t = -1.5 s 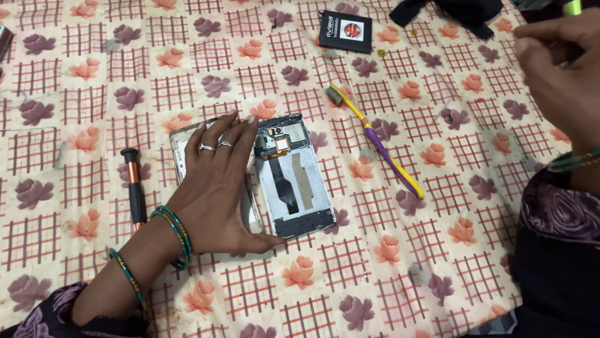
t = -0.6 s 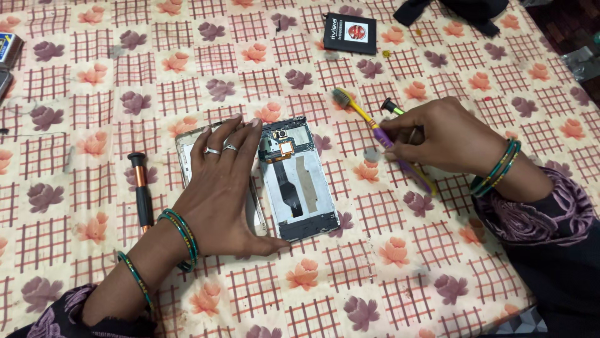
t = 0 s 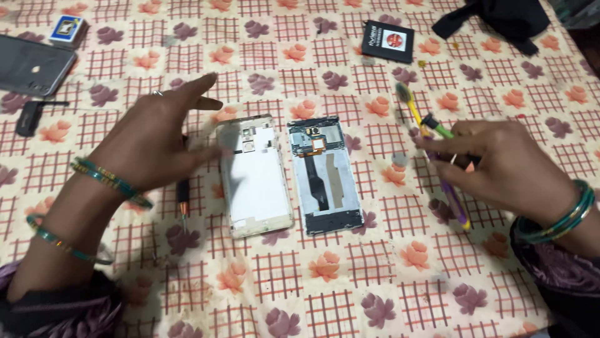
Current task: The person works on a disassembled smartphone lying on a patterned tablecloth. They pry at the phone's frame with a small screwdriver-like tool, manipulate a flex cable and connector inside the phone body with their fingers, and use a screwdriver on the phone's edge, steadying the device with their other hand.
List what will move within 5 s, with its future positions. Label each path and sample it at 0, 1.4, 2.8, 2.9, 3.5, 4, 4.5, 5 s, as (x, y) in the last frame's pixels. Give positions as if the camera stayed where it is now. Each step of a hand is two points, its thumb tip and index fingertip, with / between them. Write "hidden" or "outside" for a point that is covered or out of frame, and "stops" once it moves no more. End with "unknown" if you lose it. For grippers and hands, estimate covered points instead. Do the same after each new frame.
green and black screwdriver: (454, 143) (445, 133) (334, 130) (334, 128) (442, 69) (346, 153) (419, 135) (426, 130)
white phone back cover: (254, 176) (257, 111) (242, 177) (244, 177) (249, 177) (253, 180) (231, 174) (231, 174)
opened smartphone body with exposed circuit board: (325, 176) (325, 176) (314, 180) (316, 181) (408, 142) (334, 210) (332, 206) (332, 202)
yellow and purple toothbrush: (434, 157) (434, 157) (434, 157) (434, 157) (434, 157) (434, 157) (408, 167) (425, 163)
left hand: (213, 158)/(205, 82) (232, 136)/(233, 121) (219, 135)/(228, 114) (221, 137)/(229, 113) (228, 135)/(231, 107) (232, 140)/(239, 116) (328, 265)/(304, 136) (326, 273)/(316, 144)
right hand: (434, 168)/(421, 144) (415, 155)/(414, 137) (345, 233)/(325, 133) (346, 232)/(324, 132) (443, 206)/(417, 87) (372, 264)/(338, 156) (400, 165)/(427, 158) (413, 156)/(441, 158)

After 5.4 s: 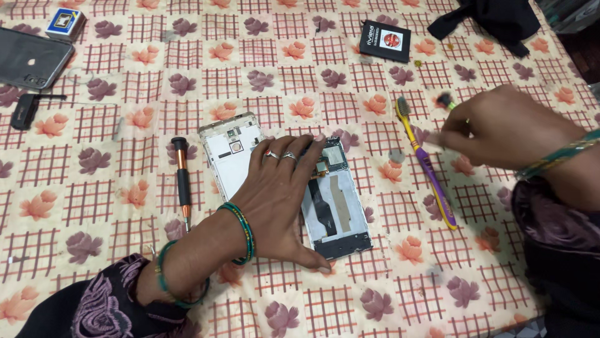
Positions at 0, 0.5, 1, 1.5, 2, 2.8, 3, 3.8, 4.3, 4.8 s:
green and black screwdriver: (459, 113) (412, 105) (347, 259) (407, 121) (392, 111) (396, 125) (390, 129) (381, 133) (376, 135) (355, 167)
opened smartphone body with exposed circuit board: (334, 198) (327, 200) (319, 200) (321, 202) (323, 205) (322, 204) (321, 202) (320, 200) stops
left hand: (322, 270)/(313, 140) (317, 274)/(305, 138) (311, 276)/(299, 139) (303, 282)/(297, 141) (275, 280)/(286, 137) (303, 273)/(276, 140) (303, 272)/(277, 140) (302, 273)/(273, 138) stops
right hand: (437, 142)/(460, 146) (418, 116)/(402, 48) (358, 256)/(336, 253) (412, 118)/(396, 114) (381, 116)/(381, 104) (376, 141)/(403, 92) (373, 145)/(395, 103) (368, 147)/(383, 123) (363, 148)/(378, 124) (348, 181)/(347, 168)

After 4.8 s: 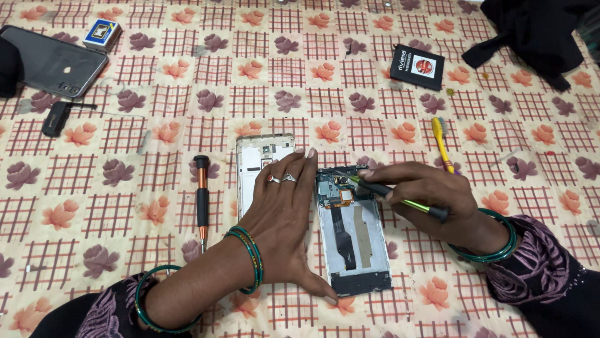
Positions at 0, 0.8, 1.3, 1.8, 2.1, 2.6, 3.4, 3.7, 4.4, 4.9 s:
green and black screwdriver: (396, 195) (383, 211) (382, 211) (378, 215) (377, 224) (365, 234) (370, 241) (372, 240) (372, 238) (371, 235)
right hand: (386, 209)/(388, 196) (384, 227)/(378, 218) (384, 229)/(375, 219) (382, 234)/(369, 223) (382, 241)/(370, 229) (367, 252)/(364, 240) (374, 255)/(367, 243) (373, 253)/(367, 241) stops

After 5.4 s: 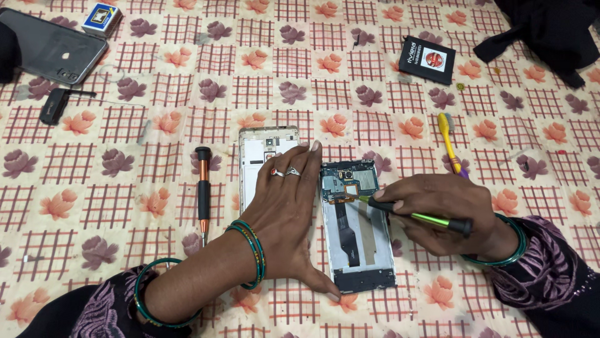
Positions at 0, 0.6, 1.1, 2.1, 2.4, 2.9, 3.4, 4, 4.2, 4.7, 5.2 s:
green and black screwdriver: (409, 213) (404, 215) (402, 213) (410, 213) (411, 212) (422, 205) (408, 227) (416, 218) (409, 218) (401, 205) (391, 209)
yellow and purple toothbrush: (459, 171) (459, 171) (459, 171) (459, 171) (459, 171) (459, 171) (459, 171) (476, 170) (472, 178) stops
left hand: (335, 299)/(311, 151) (333, 298)/(311, 153) (333, 297)/(311, 151) (333, 297)/(311, 153) (335, 298)/(312, 153) (335, 301)/(314, 153) (336, 301)/(315, 152) (334, 299)/(321, 155) (336, 298)/(321, 156) (332, 296)/(320, 159) (330, 297)/(335, 168)
right hand: (393, 222)/(398, 205) (387, 226)/(391, 210) (388, 221)/(392, 207) (394, 223)/(398, 207) (395, 222)/(401, 204) (404, 213)/(412, 197) (401, 235)/(400, 224) (471, 260)/(408, 227) (421, 226)/(391, 213) (400, 223)/(384, 206) (387, 222)/(372, 203)

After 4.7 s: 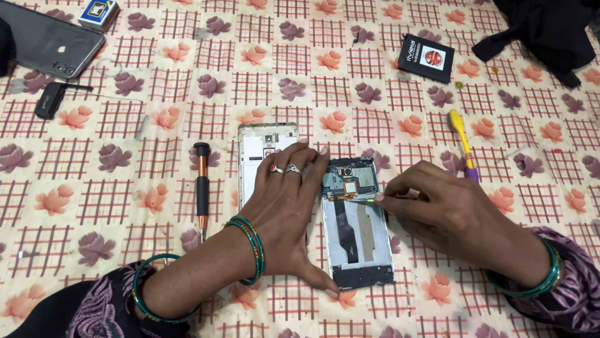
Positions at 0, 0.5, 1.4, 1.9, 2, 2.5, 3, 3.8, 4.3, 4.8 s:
green and black screwdriver: (398, 203) (388, 206) (368, 204) (378, 218) (380, 218) (404, 174) (374, 210) (374, 196) (377, 200) (388, 192)
left hand: (329, 294)/(318, 156) (326, 294)/(332, 166) (326, 296)/(331, 166) (326, 296)/(331, 166) (326, 297)/(331, 166) (328, 295)/(315, 158) (327, 296)/(315, 159) (325, 294)/(315, 158) (328, 293)/(319, 161) (326, 293)/(318, 162)
right hand: (397, 221)/(381, 204) (384, 220)/(369, 201) (359, 225)/(335, 201) (366, 232)/(336, 213) (367, 230)/(339, 212) (384, 186)/(372, 161) (372, 220)/(364, 206) (373, 210)/(364, 193) (373, 215)/(361, 192) (383, 208)/(368, 183)

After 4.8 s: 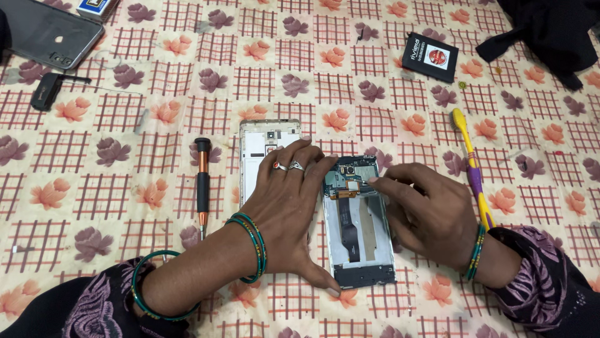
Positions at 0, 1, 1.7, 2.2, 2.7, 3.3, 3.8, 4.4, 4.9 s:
green and black screwdriver: (394, 190) (382, 235) (398, 204) (398, 196) (394, 202) (386, 214) (389, 211) (381, 217) (382, 212)
left hand: (330, 291)/(324, 158) (332, 202)/(332, 193) (329, 200)/(337, 187) (332, 202)/(333, 191) (327, 202)/(326, 194) (328, 199)/(328, 193) (342, 199)/(334, 197) (340, 196)/(335, 198) (339, 201)/(339, 184)
right hand: (389, 206)/(374, 181) (354, 234)/(357, 212) (388, 212)/(388, 183) (392, 214)/(382, 194) (383, 218)/(373, 197) (389, 234)/(370, 208) (379, 224)/(370, 212) (372, 229)/(363, 213) (367, 222)/(363, 206)

